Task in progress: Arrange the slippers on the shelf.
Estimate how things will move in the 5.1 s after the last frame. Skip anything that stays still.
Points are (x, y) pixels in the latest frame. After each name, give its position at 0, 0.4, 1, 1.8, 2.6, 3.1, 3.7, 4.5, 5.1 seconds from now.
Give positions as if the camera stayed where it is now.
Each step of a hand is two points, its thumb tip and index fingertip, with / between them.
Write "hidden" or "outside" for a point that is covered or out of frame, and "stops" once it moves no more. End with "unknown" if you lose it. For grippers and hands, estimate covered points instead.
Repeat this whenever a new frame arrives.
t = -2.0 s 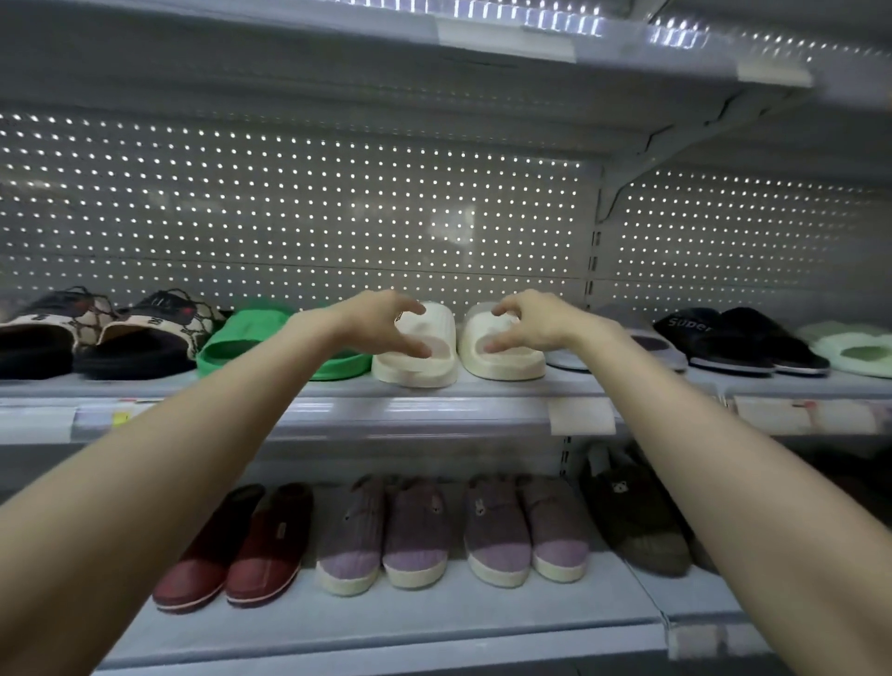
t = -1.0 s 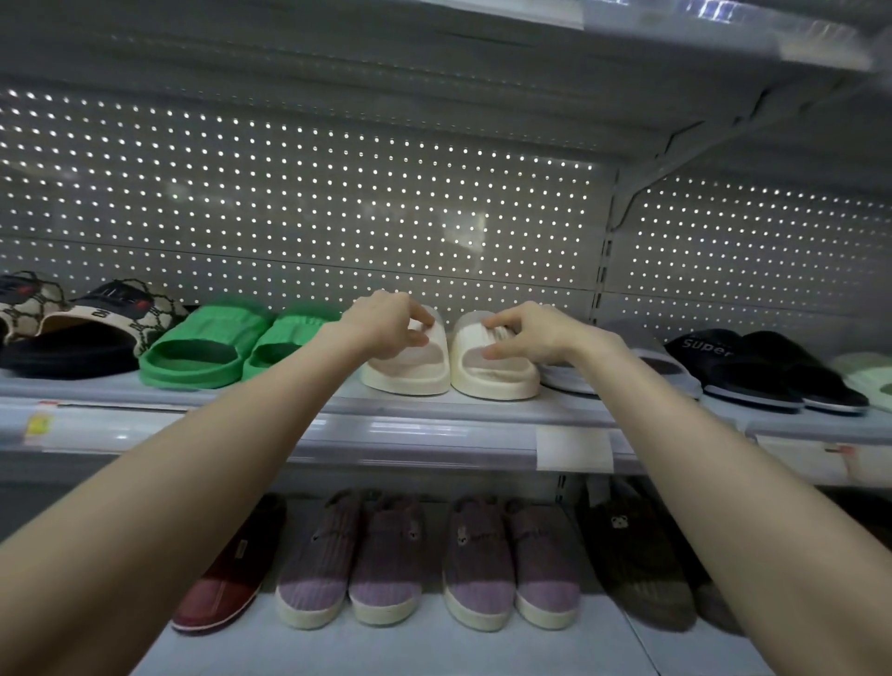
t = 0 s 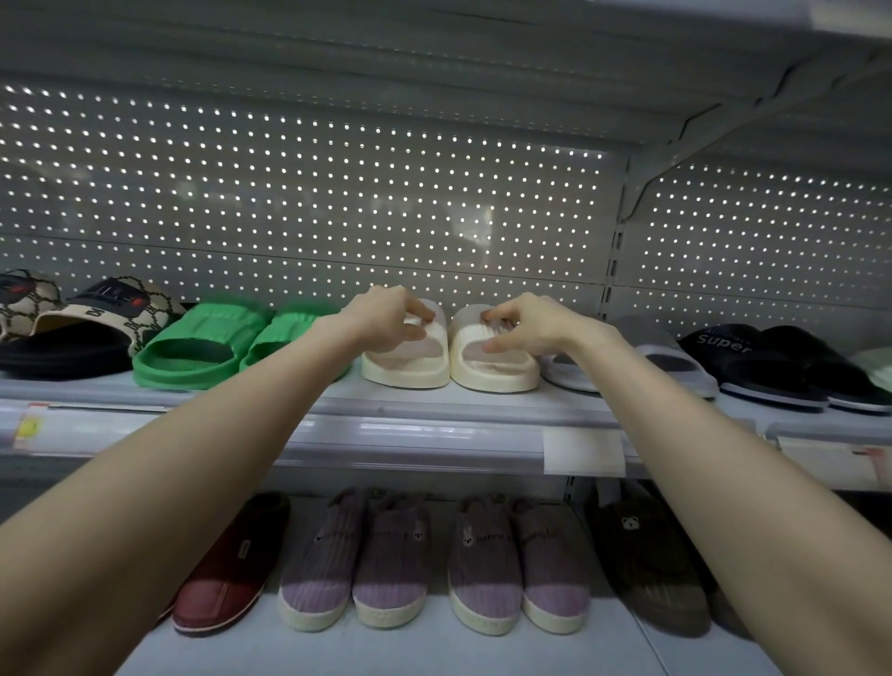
green slide slipper: (199, 346) (199, 346) (199, 346) (199, 346) (201, 351) (217, 344) (227, 341) stops
green slide slipper: (286, 337) (286, 337) (286, 337) (286, 337) (296, 351) (300, 345) stops
left hand: (423, 329)/(431, 311) (422, 327)/(432, 309) (418, 291)/(413, 244) (155, 311)/(178, 259) (201, 338)/(226, 295) (217, 331)/(237, 305) (227, 326)/(244, 303) stops
right hand: (479, 343)/(481, 310) (477, 344)/(479, 312) (466, 290)/(465, 265) (268, 312)/(285, 286) (272, 341)/(284, 300) (284, 339)/(291, 308) (290, 338)/(300, 308) stops

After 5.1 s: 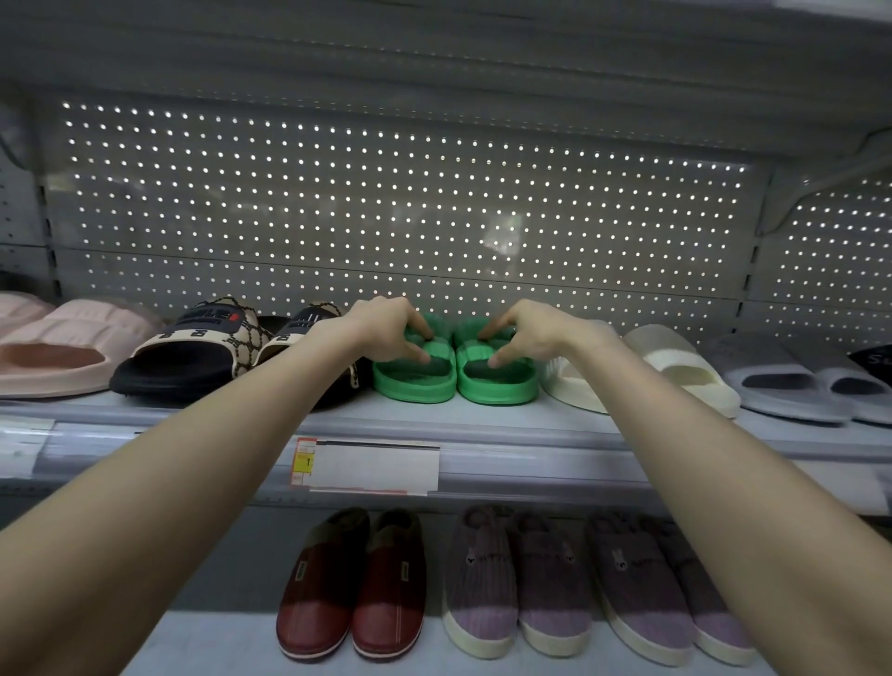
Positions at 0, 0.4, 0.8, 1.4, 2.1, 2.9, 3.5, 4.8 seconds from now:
black and beige patterned slipper: (192, 353) (192, 353) (192, 353) (192, 353) (187, 357) (223, 356) (234, 351) (242, 350)
black and beige patterned slipper: (312, 340) (312, 340) (312, 340) (312, 340) (304, 364) (317, 358) stops
left hand: (434, 354)/(434, 329) (432, 357)/(430, 337) (434, 324)/(422, 286) (246, 320)/(251, 266) (184, 348)/(209, 300) (226, 342)/(250, 299) (232, 338)/(255, 300) (231, 335)/(253, 297)
right hand: (488, 361)/(479, 332) (488, 361)/(482, 327) (477, 322)/(479, 293) (336, 327)/(352, 297) (265, 348)/(293, 303) (288, 336)/(297, 299) stops

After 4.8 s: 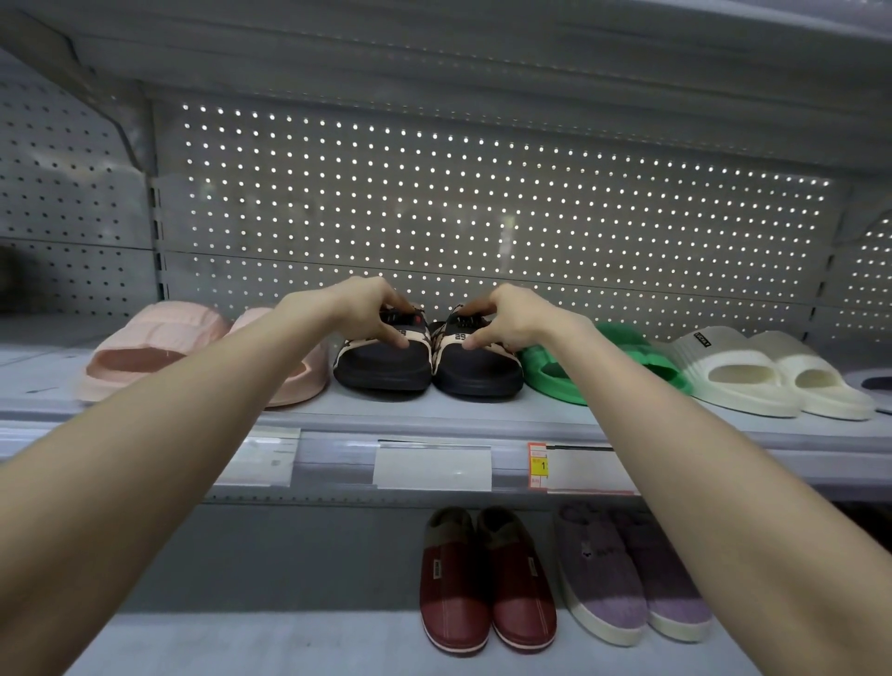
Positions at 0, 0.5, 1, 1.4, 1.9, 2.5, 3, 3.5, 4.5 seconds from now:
pink slide slipper: (298, 374) (298, 374) (298, 374) (298, 374) (298, 374) (268, 357) (270, 348) stops
left hand: (408, 342)/(412, 305) (422, 330)/(416, 317) (402, 309)/(387, 271) (275, 323)/(273, 279) (165, 340)/(195, 284) (158, 352)/(202, 300) (171, 342)/(210, 294) (178, 337)/(215, 292) (179, 337)/(216, 292)
right hand: (462, 340)/(458, 305) (466, 337)/(464, 295) (453, 301)/(444, 268) (358, 309)/(362, 278) (244, 346)/(270, 289) (234, 345)/(256, 297) (239, 336)/(263, 294) stops

